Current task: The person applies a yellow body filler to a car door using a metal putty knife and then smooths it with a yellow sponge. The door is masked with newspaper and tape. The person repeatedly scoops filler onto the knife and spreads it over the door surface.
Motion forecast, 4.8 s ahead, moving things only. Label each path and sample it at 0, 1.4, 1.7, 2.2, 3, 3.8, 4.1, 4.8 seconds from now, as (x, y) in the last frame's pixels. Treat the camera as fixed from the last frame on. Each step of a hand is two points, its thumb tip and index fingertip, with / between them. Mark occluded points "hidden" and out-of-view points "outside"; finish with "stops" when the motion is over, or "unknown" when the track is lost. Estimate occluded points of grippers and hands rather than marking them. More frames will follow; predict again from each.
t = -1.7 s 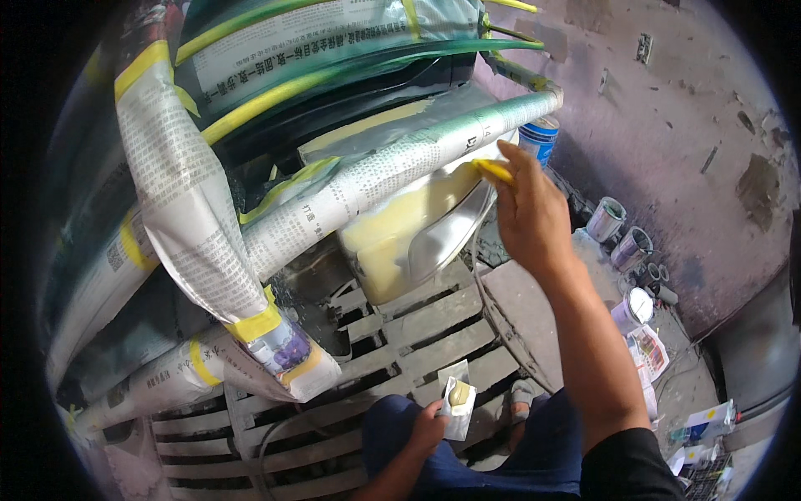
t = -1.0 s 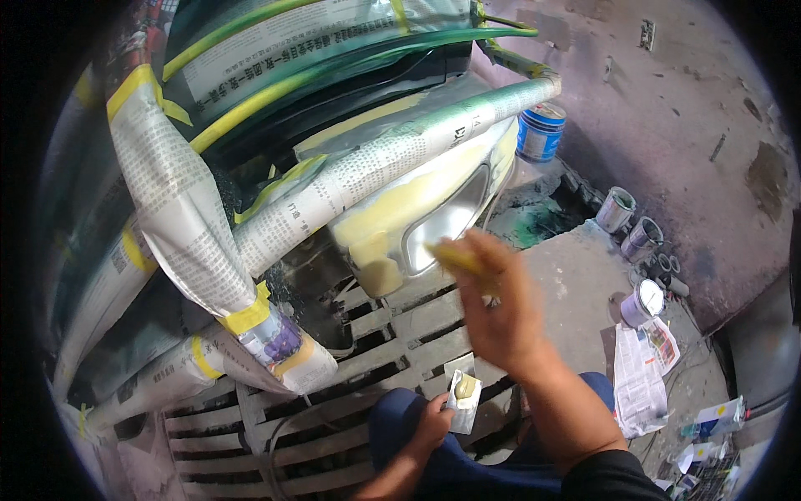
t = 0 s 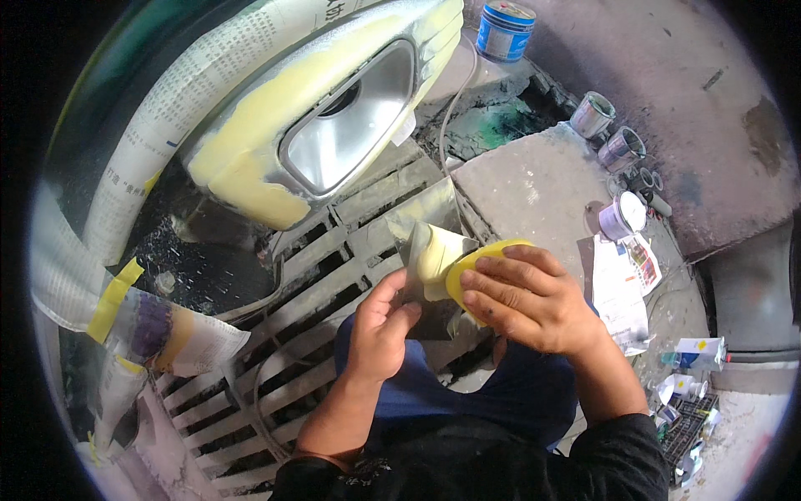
yellow plastic spreader: (476, 271) outside outside (462, 19) (432, 49) (408, 49) (472, 38) (427, 58)
metal putty knife with filler: (436, 266) (421, 321) stops
left hand: (417, 307)/(421, 269) (417, 342)/(415, 323) stops
right hand: (490, 312)/(473, 294) (472, 6)/outside (454, 17)/outside (466, 40)/outside (456, 65)/(459, 15) (431, 72)/(428, 29) (479, 53)/(493, 23) (448, 55)/(467, 22)

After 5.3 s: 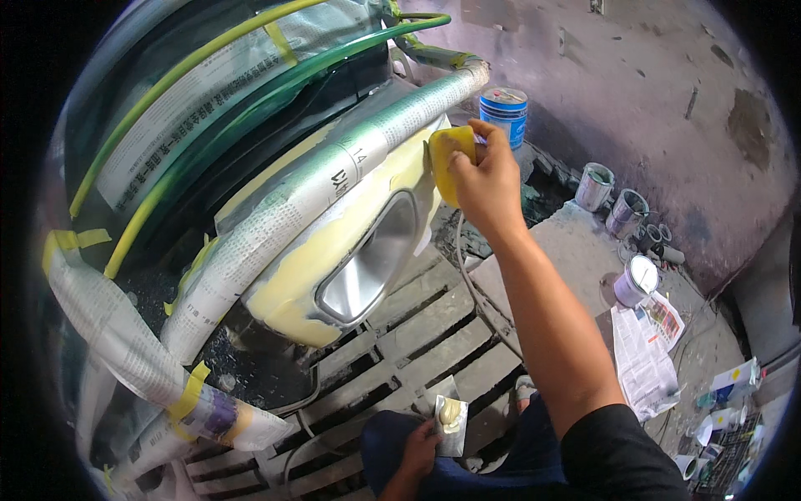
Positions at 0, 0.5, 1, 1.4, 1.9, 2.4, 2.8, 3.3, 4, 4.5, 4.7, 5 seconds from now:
yellow plastic spreader: (451, 160) (414, 204) (451, 124) (433, 133) (372, 190) (335, 269) (452, 138) (350, 242) (513, 344) (514, 339) (507, 177) (447, 131)
metal putty knife with filler: (449, 420) (452, 418) (452, 419) (453, 420) (456, 419) (455, 420) (453, 425) (452, 423) (456, 360) (435, 343) (447, 371) (454, 406)
left hand: (442, 437)/(440, 420) (444, 436)/(444, 420) (445, 437)/(442, 421) (445, 439)/(443, 421) (444, 438)/(441, 422) (446, 438)/(442, 422) (442, 443)/(438, 428) (442, 442)/(438, 427) (447, 389)/(449, 358) (430, 371)/(430, 342) (441, 395)/(443, 370) (450, 424)/(452, 405)
right hand: (457, 155)/(472, 129) (422, 200)/(437, 153) (466, 133)/(451, 96) (442, 138)/(423, 95) (394, 193)/(346, 147) (381, 256)/(330, 233) (461, 150)/(458, 110) (373, 253)/(350, 204) (519, 354)/(541, 312) (524, 343)/(526, 312) (511, 189)/(513, 155) (467, 144)/(451, 115)

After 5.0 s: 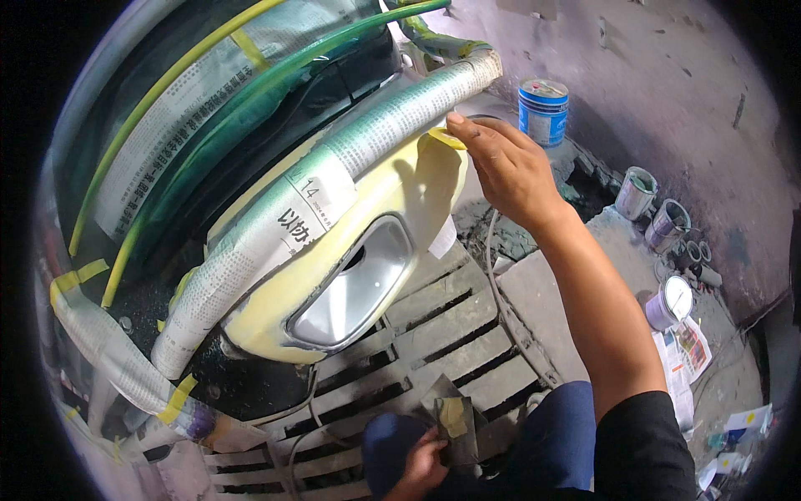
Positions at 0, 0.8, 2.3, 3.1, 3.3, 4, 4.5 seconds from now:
yellow plastic spreader: (448, 138) (417, 144) (312, 272) (483, 394) (480, 419) (545, 402) (540, 386)
metal putty knife with filler: (453, 422) (452, 424) (449, 439) (449, 394) (453, 388) (452, 403) (464, 402)
left hand: (445, 441)/(452, 420) (439, 443)/(443, 425) (438, 460)/(447, 439) (437, 420)/(448, 391) (442, 412)/(451, 384) (438, 423)/(449, 397) (450, 421)/(461, 399)
right hand: (476, 152)/(449, 119) (442, 154)/(407, 123) (352, 304)/(319, 270) (490, 401)/(501, 375) (487, 427)/(497, 407) (552, 406)/(569, 375) (546, 393)/(562, 358)

